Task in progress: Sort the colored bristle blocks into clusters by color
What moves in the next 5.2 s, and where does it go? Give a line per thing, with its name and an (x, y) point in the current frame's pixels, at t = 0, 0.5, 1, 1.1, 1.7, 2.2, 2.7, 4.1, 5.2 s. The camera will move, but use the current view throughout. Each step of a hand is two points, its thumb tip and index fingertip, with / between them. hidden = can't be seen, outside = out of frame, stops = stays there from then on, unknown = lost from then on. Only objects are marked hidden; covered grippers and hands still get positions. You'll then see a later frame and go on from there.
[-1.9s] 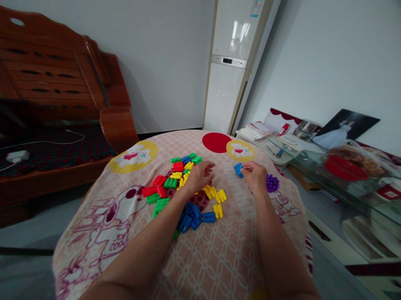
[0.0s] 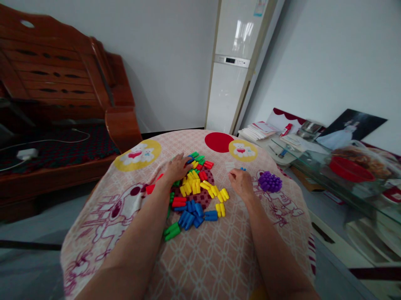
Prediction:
blue bristle block: (189, 161) (200, 169) (215, 180) (217, 179) (249, 167) (250, 173) (249, 173) (247, 175) hidden
blue bristle block: (199, 210) (199, 210) (199, 210) (199, 210) (199, 210) (199, 210) (199, 210) (199, 203) (250, 175)
right hand: (229, 174)/(229, 178) (229, 174)/(228, 178) (217, 183)/(211, 180) (218, 184)/(214, 184) (252, 166)/(252, 163) (251, 174)/(251, 170) (249, 178)/(246, 176) (199, 209)/(198, 205) (255, 172)/(252, 172)

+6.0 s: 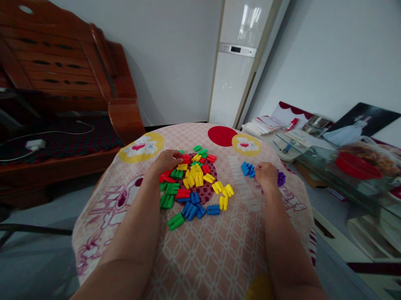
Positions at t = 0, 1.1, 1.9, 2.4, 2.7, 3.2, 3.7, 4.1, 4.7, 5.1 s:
blue bristle block: (195, 198) (196, 198) (250, 170) (250, 171) (250, 172) hidden hidden hidden hidden hidden
blue bristle block: (213, 210) (213, 210) (213, 210) (213, 210) (212, 210) (216, 211) (232, 172) (243, 168) stops
right hand: (259, 167)/(256, 170) (198, 196)/(196, 193) (255, 174)/(248, 173) (240, 175)/(235, 176) (212, 211)/(210, 206) (217, 205)/(212, 208) (235, 171)/(235, 172) (245, 163)/(245, 164) (244, 164)/(243, 164) (204, 187)/(203, 189)

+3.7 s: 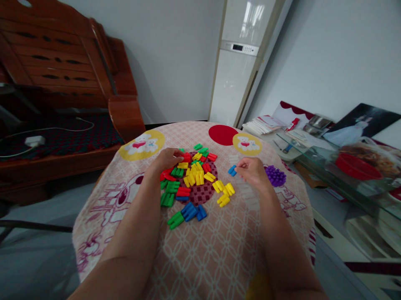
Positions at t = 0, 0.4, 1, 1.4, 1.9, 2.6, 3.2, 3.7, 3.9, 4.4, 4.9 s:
blue bristle block: (233, 171) (244, 167) (240, 167) (242, 166) (242, 166) (242, 166) hidden hidden hidden hidden hidden
blue bristle block: (189, 212) (189, 212) (189, 212) (189, 212) (218, 192) (247, 171) (243, 176) (245, 174) hidden hidden hidden
blue bristle block: (201, 212) (201, 212) (201, 212) (201, 212) (201, 212) (201, 212) (201, 212) (198, 215) (211, 202) (257, 175) (255, 175)
right hand: (236, 170)/(235, 171) (246, 162)/(245, 163) (245, 163)/(244, 164) (204, 186)/(204, 187) (191, 207)/(191, 207) (246, 171)/(247, 172) (239, 171)/(239, 170) (196, 216)/(195, 211) (211, 200)/(209, 199) (263, 174)/(256, 172) (263, 174)/(256, 174)

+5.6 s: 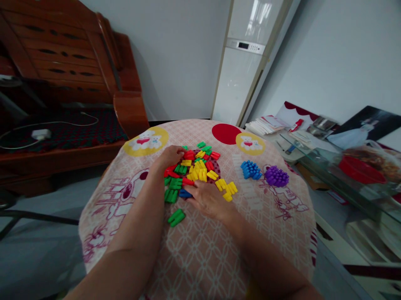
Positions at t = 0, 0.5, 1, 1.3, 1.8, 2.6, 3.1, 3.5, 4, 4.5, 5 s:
blue bristle block: (185, 194) (214, 185) (239, 177) (257, 175) (253, 172) (255, 172) hidden hidden hidden hidden hidden
yellow bristle block: hidden hidden hidden hidden (186, 164) (186, 164) (208, 165) (238, 184) (252, 187) (254, 186) (257, 186)
left hand: (181, 155)/(188, 154) (182, 155)/(187, 154) (184, 155)/(187, 155) (184, 155)/(187, 154) (184, 156)/(187, 154) (188, 155)/(191, 153) (204, 166)/(206, 165) (234, 183)/(237, 181) (214, 166)/(218, 165) (224, 178)/(230, 177) (234, 182)/(236, 180)
right hand: (186, 201)/(186, 194) (200, 193)/(198, 194) (238, 174)/(234, 174) (261, 172)/(254, 171) (259, 174)/(252, 174) (214, 182)/(211, 180) (236, 184)/(233, 183) (240, 190)/(237, 184) (255, 188)/(254, 189) (255, 189)/(255, 193) (258, 189)/(258, 193)

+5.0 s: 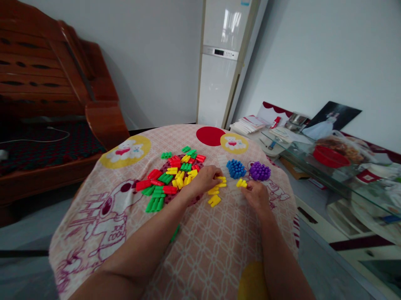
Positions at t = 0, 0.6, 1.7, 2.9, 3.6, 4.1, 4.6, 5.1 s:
yellow bristle block: (242, 183) (272, 190) stops
yellow bristle block: (221, 182) (227, 191) (237, 189) (271, 190) (273, 190) hidden hidden hidden
yellow bristle block: (214, 191) (229, 179) (228, 178) (226, 181) (232, 186) (267, 189) (268, 191) (273, 191)
left hand: (220, 182)/(222, 180) (226, 180)/(225, 177) (225, 178)/(222, 177) (222, 181)/(219, 180) (230, 187)/(228, 185) (224, 183)/(225, 180) (198, 160)/(198, 159) (193, 184)/(195, 183)
right hand: (243, 185)/(245, 189) (272, 188)/(278, 188) (234, 190)/(239, 196) (272, 191)/(271, 192) (232, 188)/(231, 190) (267, 189)/(267, 193) (269, 188)/(270, 190) (246, 186)/(246, 192)

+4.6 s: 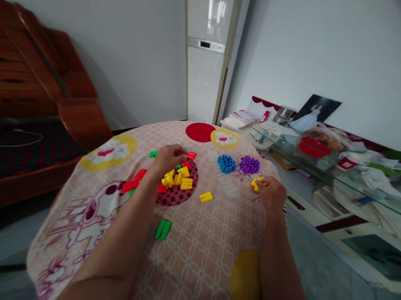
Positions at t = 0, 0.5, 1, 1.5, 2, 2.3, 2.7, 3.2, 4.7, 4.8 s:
yellow bristle block: (186, 183) (187, 183) (218, 180) (225, 180) (255, 182) (252, 185) (254, 185) (258, 185) stops
yellow bristle block: (161, 169) (161, 169) (161, 169) (161, 169) (161, 169) (161, 169) (161, 169) (174, 173) (270, 187) (267, 188)
left hand: (187, 157)/(187, 156) (183, 182)/(185, 180) (212, 182)/(212, 181) (215, 182)/(217, 180) (196, 164)/(195, 162) (170, 162)/(172, 161) (157, 163)/(158, 164) (177, 170)/(181, 163) (206, 165)/(208, 162) (207, 166)/(209, 163)
right hand: (258, 180)/(260, 182) (236, 180)/(237, 185) (221, 184)/(222, 192) (230, 182)/(231, 182) (255, 184)/(255, 187) (255, 180)/(256, 183) (246, 180)/(247, 187) (241, 180)/(241, 187) (274, 188)/(272, 189) (272, 188)/(270, 189)

